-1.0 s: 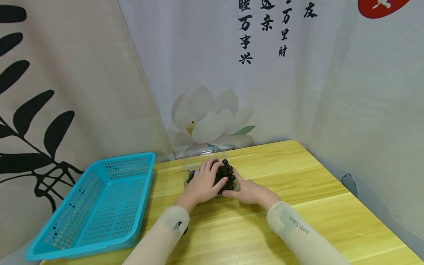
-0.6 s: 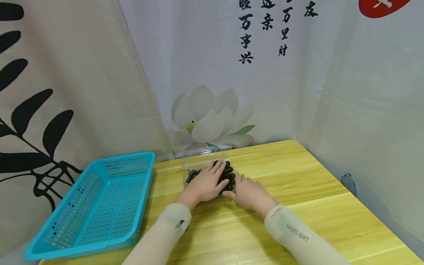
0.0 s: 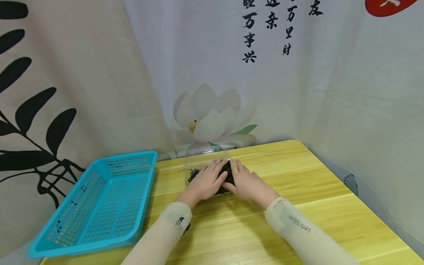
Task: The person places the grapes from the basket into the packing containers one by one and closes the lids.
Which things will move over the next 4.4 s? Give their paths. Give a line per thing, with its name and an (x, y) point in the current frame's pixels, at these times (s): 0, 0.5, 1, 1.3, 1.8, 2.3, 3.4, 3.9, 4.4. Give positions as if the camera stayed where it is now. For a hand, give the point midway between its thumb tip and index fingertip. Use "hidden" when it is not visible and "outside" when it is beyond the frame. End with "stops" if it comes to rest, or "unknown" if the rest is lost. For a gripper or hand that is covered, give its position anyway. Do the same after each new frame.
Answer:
bunch of dark grapes: (220, 179) (215, 180) stops
left hand: (224, 166) (204, 161) (184, 162) (182, 163) (184, 172) (179, 176) (181, 173) (181, 167) (182, 171)
right hand: (223, 172) (220, 170) (223, 169) (226, 169) (229, 174) (228, 169) (225, 152) (227, 150) (231, 153)

